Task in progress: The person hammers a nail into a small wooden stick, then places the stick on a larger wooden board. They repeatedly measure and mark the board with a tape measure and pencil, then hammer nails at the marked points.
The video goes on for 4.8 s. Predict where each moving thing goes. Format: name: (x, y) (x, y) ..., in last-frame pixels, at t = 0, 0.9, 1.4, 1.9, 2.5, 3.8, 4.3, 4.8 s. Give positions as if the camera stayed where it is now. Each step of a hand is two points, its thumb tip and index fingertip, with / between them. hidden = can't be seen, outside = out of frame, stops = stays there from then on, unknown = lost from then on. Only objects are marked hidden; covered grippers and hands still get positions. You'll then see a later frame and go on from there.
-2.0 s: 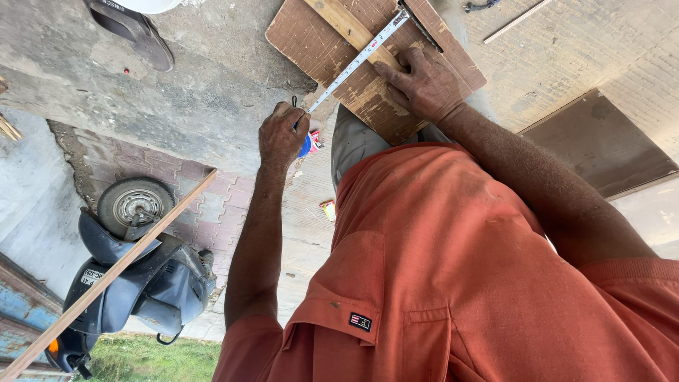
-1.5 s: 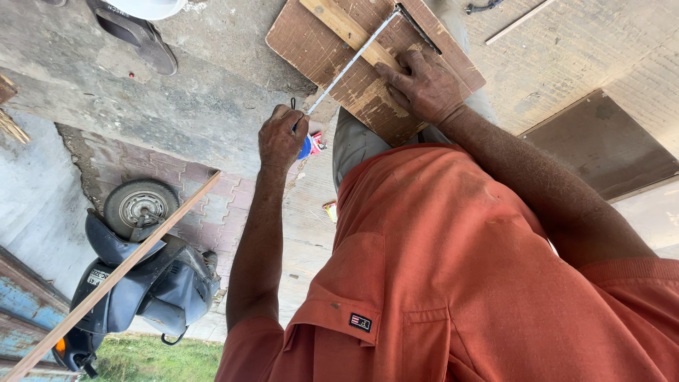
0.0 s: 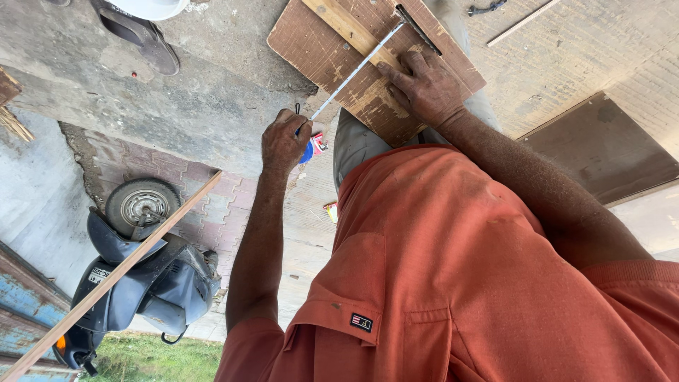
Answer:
blue tape measure: (303, 146) (307, 144) (307, 144) (306, 144) (308, 143) (313, 149) (340, 165) (342, 164)
small light wooden stick: (360, 37) (360, 31) (362, 33) (361, 34) (363, 34) (373, 40) (379, 42) (378, 45)
left hand: (309, 123)/(305, 121) (314, 120)/(310, 119) (313, 119)/(310, 117) (313, 120)/(309, 119) (315, 118)/(311, 117) (321, 126)/(317, 126) (348, 143)/(343, 144) (350, 142)/(346, 140)
right hand: (391, 88)/(382, 66) (390, 84)/(385, 62) (392, 85)/(385, 62) (390, 87)/(383, 64) (392, 88)/(385, 63) (416, 102)/(433, 57) (429, 96)/(469, 36) (427, 97)/(462, 41)

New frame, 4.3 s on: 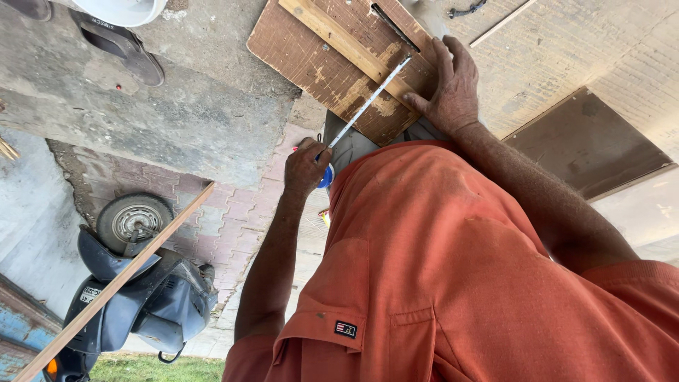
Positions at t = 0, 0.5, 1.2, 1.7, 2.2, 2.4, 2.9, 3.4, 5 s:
blue tape measure: (323, 172) (326, 171) (325, 174) (324, 173) (315, 178) (282, 173) (255, 162) (286, 162) outside
left hand: (329, 149)/(325, 151) (332, 149)/(328, 147) (330, 151)/(327, 149) (331, 150)/(326, 151) (322, 156)/(319, 156) (294, 151)/(292, 155) (273, 138)/(274, 136) (301, 139)/(303, 139) outside
right hand: (405, 100)/(438, 40) (403, 101)/(432, 44) (393, 98)/(423, 38) (391, 90)/(426, 25) (389, 87)/(423, 22) (389, 83)/(420, 18) (385, 91)/(416, 22) stops

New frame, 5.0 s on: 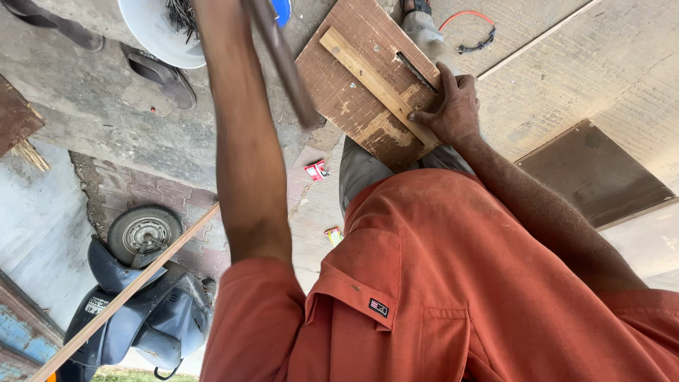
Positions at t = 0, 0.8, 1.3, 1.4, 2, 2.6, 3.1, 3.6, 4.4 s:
blue tape measure: (279, 10) (279, 10) (279, 10) (279, 10) (279, 10) (279, 10) (281, 19) (302, 51) (318, 167)
wooden-handled hammer: (278, 53) (345, 148) (342, 167) (351, 123) (346, 148) (322, 31) (320, 87) stops
left hand: outside (340, 168)/(339, 162) (348, 163)/(345, 163) (350, 151)/(347, 154) (347, 149)/(346, 154) (337, 44)/(310, 22) (294, 16)/(266, 2) (315, 58)/(291, 24) (329, 160)/(328, 154)
right hand: (410, 120)/(442, 62) (409, 125)/(440, 70) (410, 124)/(439, 70) (409, 125)/(439, 70) (410, 124)/(441, 68) (410, 125)/(444, 70) (420, 134)/(451, 81) (420, 126)/(442, 81) (415, 122)/(422, 112)

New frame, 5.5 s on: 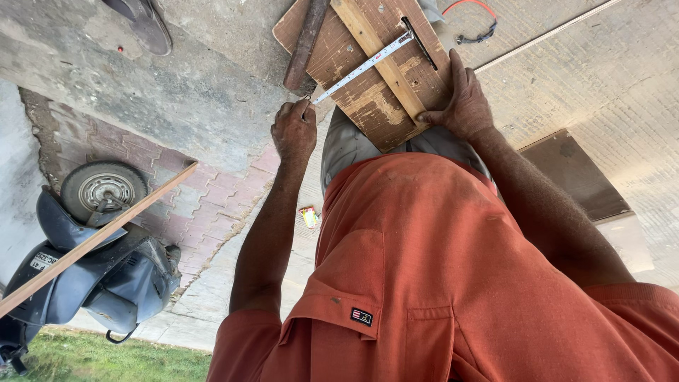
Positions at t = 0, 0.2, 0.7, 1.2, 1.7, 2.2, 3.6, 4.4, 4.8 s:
left hand: (311, 108)/(307, 103) (312, 109)/(309, 104) (315, 112)/(311, 108) (318, 113)/(315, 109) (318, 114)/(315, 110) (318, 113)/(315, 109) (317, 112)/(313, 108) outside (368, 66)/(330, 11)
right hand: (418, 125)/(455, 51) (422, 123)/(455, 50) (423, 123)/(455, 52) (424, 123)/(454, 50) (426, 125)/(452, 51) (425, 124)/(452, 50) (424, 124)/(450, 50) (408, 135)/(427, 104) (413, 126)/(427, 108)

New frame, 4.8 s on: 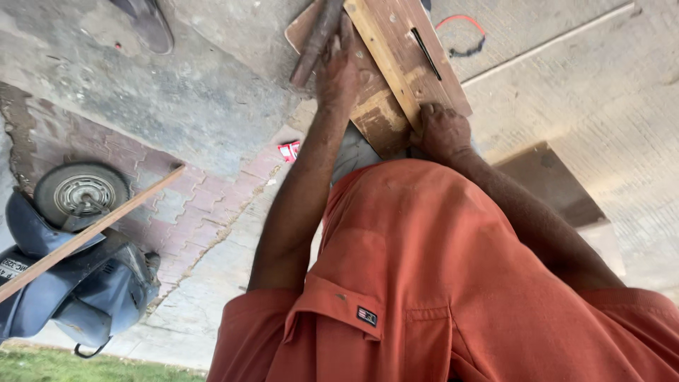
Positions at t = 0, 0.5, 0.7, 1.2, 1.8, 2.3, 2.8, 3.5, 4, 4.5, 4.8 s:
wooden-handled hammer: (323, 28) (323, 28) (323, 28) (323, 28) (323, 28) (323, 28) (323, 28) (323, 28) (323, 28) outside (327, 16)
small light wooden stick: (386, 64) (381, 59) (379, 59) (381, 64) (380, 54) (378, 50) (384, 53) (414, 23) (430, 6) (410, 21) (385, 13)
left hand: (369, 73)/(337, 17) (367, 73)/(338, 17) (368, 83)/(334, 21) (363, 76)/(338, 19) (363, 65)/(339, 17) (362, 66)/(337, 17) (382, 104)/(382, 101) (388, 105)/(385, 98) (327, 2)/outside outside (306, 33)/(316, 34)
right hand: (412, 132)/(425, 114) (402, 141)/(425, 123) (402, 138)/(422, 131) (409, 137)/(423, 135) (402, 120)/(417, 110) (398, 107)/(411, 111) (405, 100)/(403, 117) (426, 101)/(425, 111) (442, 79)/(433, 84) (423, 78)/(409, 76) (402, 68)/(393, 61)

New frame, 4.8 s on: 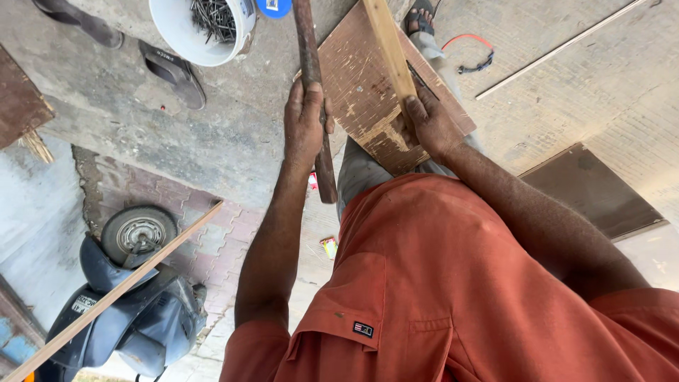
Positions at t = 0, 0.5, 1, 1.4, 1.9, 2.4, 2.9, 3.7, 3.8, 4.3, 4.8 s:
wooden-handled hammer: (312, 80) (339, 91) (331, 84) (333, 87) (280, 74) (269, 84) stops
small light wooden stick: (390, 48) (391, 61) (390, 62) (389, 60) (373, 59) (376, 110) (371, 103) stops
left hand: (316, 79)/(326, 77) (347, 89)/(335, 61) (343, 98)/(328, 65) (342, 102)/(337, 72) (287, 90)/(264, 63) (339, 79)/(317, 54) (340, 80)/(332, 59) stops
right hand: (413, 96)/(404, 90) (406, 97)/(399, 105) (404, 100)/(398, 106) (403, 101)/(398, 97) (407, 124)/(409, 95) (422, 160)/(413, 133) (417, 161)/(410, 134) (416, 159)/(408, 134) (416, 159)/(409, 134) (414, 161)/(408, 134) (392, 146)/(385, 124)

